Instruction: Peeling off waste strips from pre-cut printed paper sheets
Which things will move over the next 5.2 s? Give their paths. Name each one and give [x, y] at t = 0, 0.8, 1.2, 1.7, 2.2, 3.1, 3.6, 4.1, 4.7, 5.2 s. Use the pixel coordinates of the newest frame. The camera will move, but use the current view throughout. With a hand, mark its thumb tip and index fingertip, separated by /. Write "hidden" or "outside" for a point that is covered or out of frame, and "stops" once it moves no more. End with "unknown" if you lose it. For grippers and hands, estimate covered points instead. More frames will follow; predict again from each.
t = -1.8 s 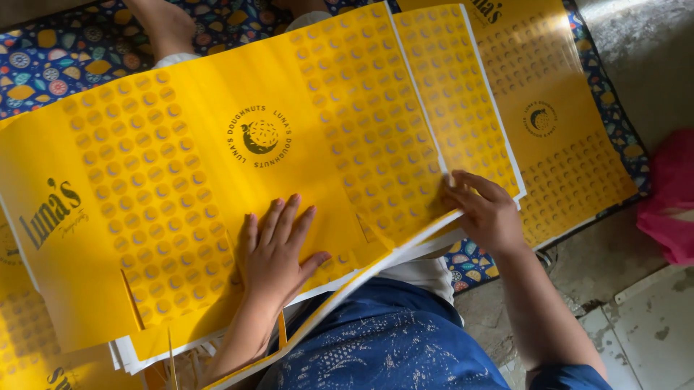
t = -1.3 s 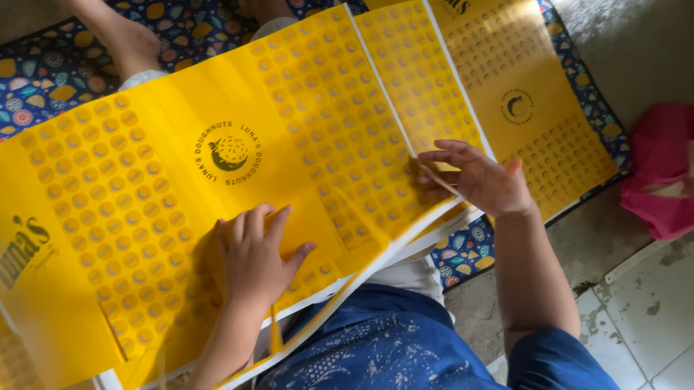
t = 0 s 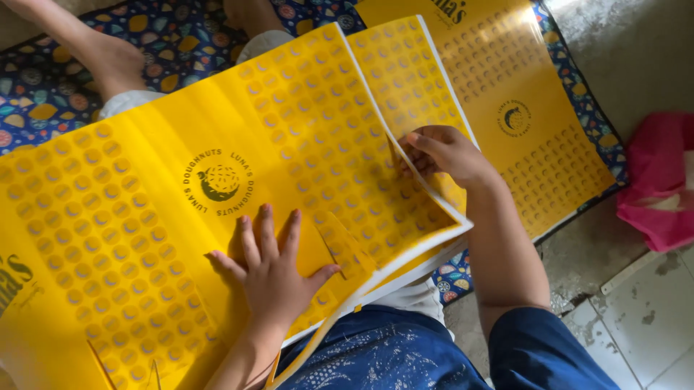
long white and yellow paper waste strip: [412, 250] [400, 216] [425, 199] [301, 376] [334, 314] [283, 328] [247, 355] [227, 285] [193, 370] [141, 368]
left hand: [338, 267]/[297, 212] [339, 267]/[295, 213] [298, 328]/[282, 250] outside [381, 382]/outside [153, 247]/[202, 256] [222, 239]/[245, 250] [262, 269]/[280, 271] [91, 277]/[127, 281] outside
right hand: [404, 136]/[399, 153] [373, 73]/[367, 83] [471, 10]/[465, 19] [364, 140]/[347, 110] [235, 262]/[227, 278] [215, 286]/[198, 293] [213, 253]/[208, 224] [273, 110]/[295, 100] [433, 40]/[433, 26] outside

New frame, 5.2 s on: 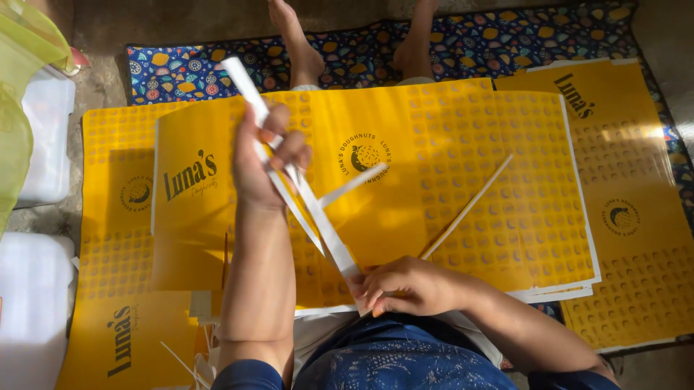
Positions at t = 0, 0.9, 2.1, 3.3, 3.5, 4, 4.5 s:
long white and yellow paper waste strip: [320, 222] [375, 208] [377, 209] [331, 189] [331, 201] [331, 227] [333, 234]
left hand: [259, 113]/[263, 113] [378, 227]/[380, 234] [301, 159]/[306, 147] [271, 171]/[277, 152] [286, 171]/[275, 134] [293, 187]/[304, 157] [308, 186]/[320, 166]
right hand: [376, 311]/[369, 307] [484, 135]/[496, 138] [411, 208]/[413, 197] [414, 266]/[418, 259] [417, 255]/[421, 244] [338, 264]/[337, 212] [352, 265]/[353, 263]

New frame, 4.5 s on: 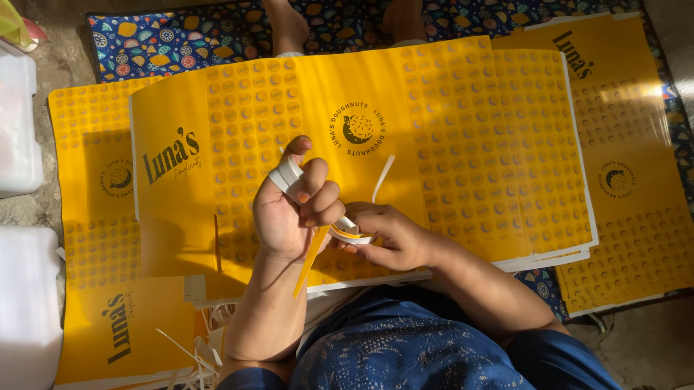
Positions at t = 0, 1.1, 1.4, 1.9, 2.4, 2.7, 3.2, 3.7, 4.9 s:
long white and yellow paper waste strip: [325, 217] [325, 220] [330, 225] [330, 228] [326, 230] [305, 215] [319, 233] [347, 241] [350, 211]
left hand: [296, 167]/[308, 144] [284, 171]/[285, 158] [282, 172]/[285, 159] [279, 174]/[283, 161] [256, 176]/[259, 164] [220, 166]/[217, 152] [280, 163]/[288, 148] [356, 182]/[355, 189] [330, 171]/[341, 182]
right hand: [347, 249]/[348, 246] [353, 262]/[340, 225] [344, 243]/[347, 229] [347, 249]/[335, 240] [376, 299]/[331, 238] [366, 237]/[352, 232] [393, 220]/[386, 221] [370, 272]/[359, 280] [355, 230]/[360, 230]

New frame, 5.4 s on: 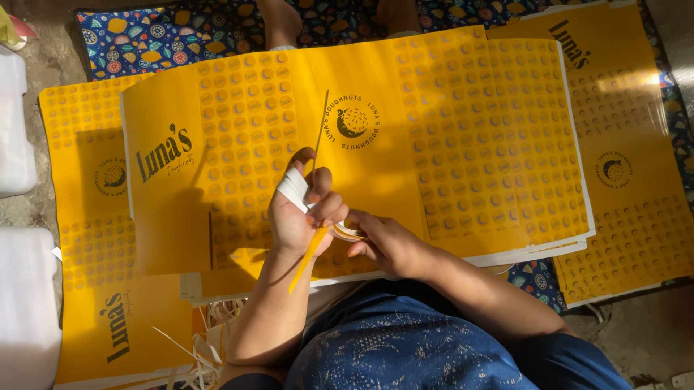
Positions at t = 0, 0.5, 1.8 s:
long white and yellow paper waste strip: [320, 217] [326, 226] [352, 253]
left hand: [295, 165]/[309, 155] [325, 186]/[344, 182] [351, 238]/[361, 207]
right hand: [347, 248]/[341, 211] [366, 244]/[369, 238] [369, 251]/[365, 230]

